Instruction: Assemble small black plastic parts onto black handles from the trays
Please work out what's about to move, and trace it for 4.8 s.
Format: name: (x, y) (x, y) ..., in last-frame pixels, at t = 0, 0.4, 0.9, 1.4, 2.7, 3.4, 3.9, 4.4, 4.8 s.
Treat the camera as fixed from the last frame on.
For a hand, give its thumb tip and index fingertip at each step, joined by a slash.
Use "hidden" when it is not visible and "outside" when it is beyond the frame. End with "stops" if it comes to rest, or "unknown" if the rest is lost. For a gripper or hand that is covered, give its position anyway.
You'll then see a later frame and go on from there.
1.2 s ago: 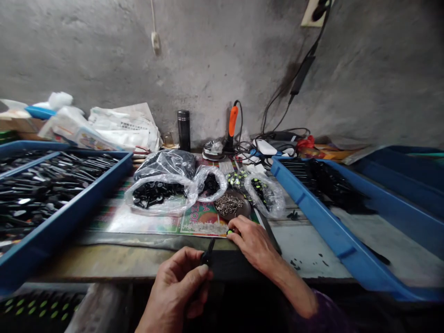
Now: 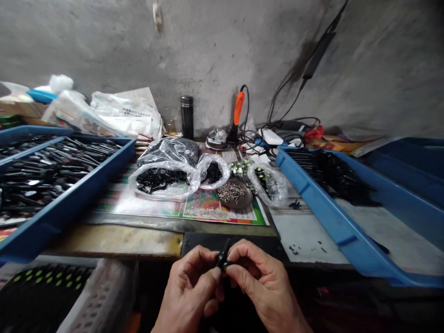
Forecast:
black handle with pointed tip: (221, 261) (223, 263) (223, 265) (224, 268) (223, 270) (224, 271) (221, 268) (221, 268) (217, 265)
round black cap with green dot: (225, 264) (226, 266) (226, 268) (228, 269) (226, 271) (227, 273) (223, 269) (223, 270) (219, 266)
left hand: (228, 267)/(220, 265) (228, 269)/(224, 266) (226, 272)/(223, 270) (228, 273)/(224, 271) (229, 275)/(224, 274) (229, 276)/(222, 276) (226, 274)/(220, 274) (226, 273)/(219, 276) (221, 266)/(217, 270)
right hand: (226, 263)/(229, 269) (227, 265)/(229, 271) (228, 268)/(231, 275) (228, 269)/(231, 272) (229, 271)/(231, 278) (227, 266)/(235, 261) (230, 271)/(224, 270) (230, 271)/(226, 273) (228, 274)/(224, 262)

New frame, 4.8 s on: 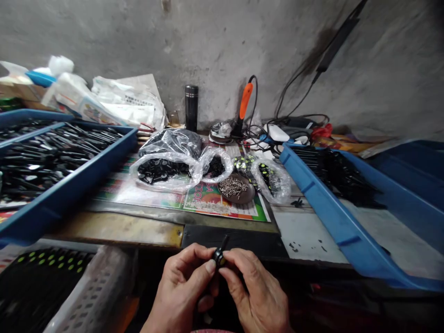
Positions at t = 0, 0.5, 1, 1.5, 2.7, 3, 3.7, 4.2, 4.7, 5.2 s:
left hand: (221, 259)/(216, 263) (218, 260)/(214, 263) (219, 261)/(215, 265) (217, 261)/(215, 264) (217, 263)/(217, 265) (216, 261)/(216, 264) (214, 260)/(211, 261) (215, 259)/(210, 259) (216, 268)/(214, 260) (211, 263)/(211, 254)
right hand: (229, 268)/(224, 255) (225, 265)/(222, 254) (222, 266)/(225, 251) (223, 268)/(220, 255) (222, 250)/(229, 219) (218, 252)/(226, 219) (214, 261)/(216, 259) (213, 264)/(215, 260) (215, 255)/(217, 261) (215, 257)/(220, 261)

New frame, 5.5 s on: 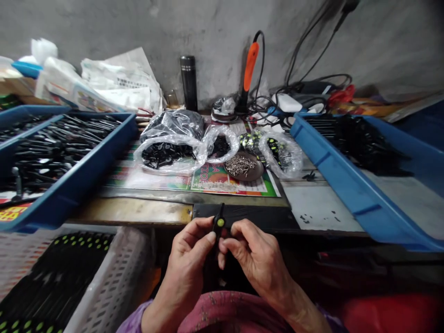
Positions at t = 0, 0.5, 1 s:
black handle with pointed tip: (217, 235) (209, 231) (206, 231)
round black cap with green dot: (221, 223) (209, 212) (206, 216)
left hand: (220, 232)/(219, 223) (215, 223)/(210, 216) (213, 224)/(208, 216)
right hand: (227, 238)/(232, 246) (200, 273)/(214, 276) (219, 243)/(221, 249)

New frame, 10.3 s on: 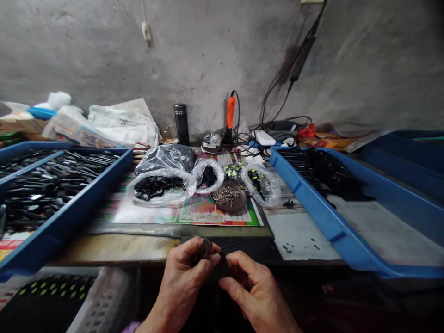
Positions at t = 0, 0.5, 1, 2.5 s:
black handle with rounded head: (223, 268) (219, 275) (219, 283) (213, 275)
small black plastic head piece: (206, 248) (204, 248) (201, 247) (213, 262)
left hand: (223, 256)/(220, 257) (217, 257)/(216, 260) (214, 258)/(214, 259) (216, 269)/(214, 278)
right hand: (223, 277)/(221, 278) (217, 284)/(218, 286) (210, 280)/(212, 283) (211, 277)/(207, 264)

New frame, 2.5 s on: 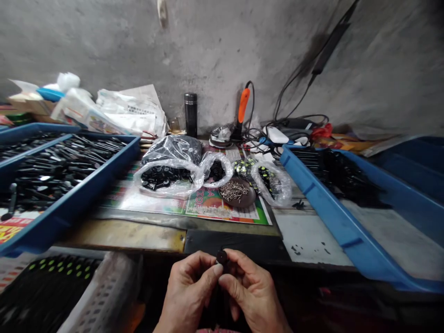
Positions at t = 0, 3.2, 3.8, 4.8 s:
black handle with rounded head: (221, 270) (181, 246) (204, 258) (208, 266)
small black plastic head piece: (221, 257) (184, 242) (208, 254) (212, 261)
thin black plastic lever: hidden (208, 220) (220, 240) (221, 248)
left hand: (225, 265)/(221, 273) (185, 246)/(189, 257) (207, 257)/(206, 275) (212, 267)/(212, 287)
right hand: (221, 272)/(214, 258) (203, 217)/(206, 224) (215, 234)/(217, 237) (218, 242)/(219, 248)

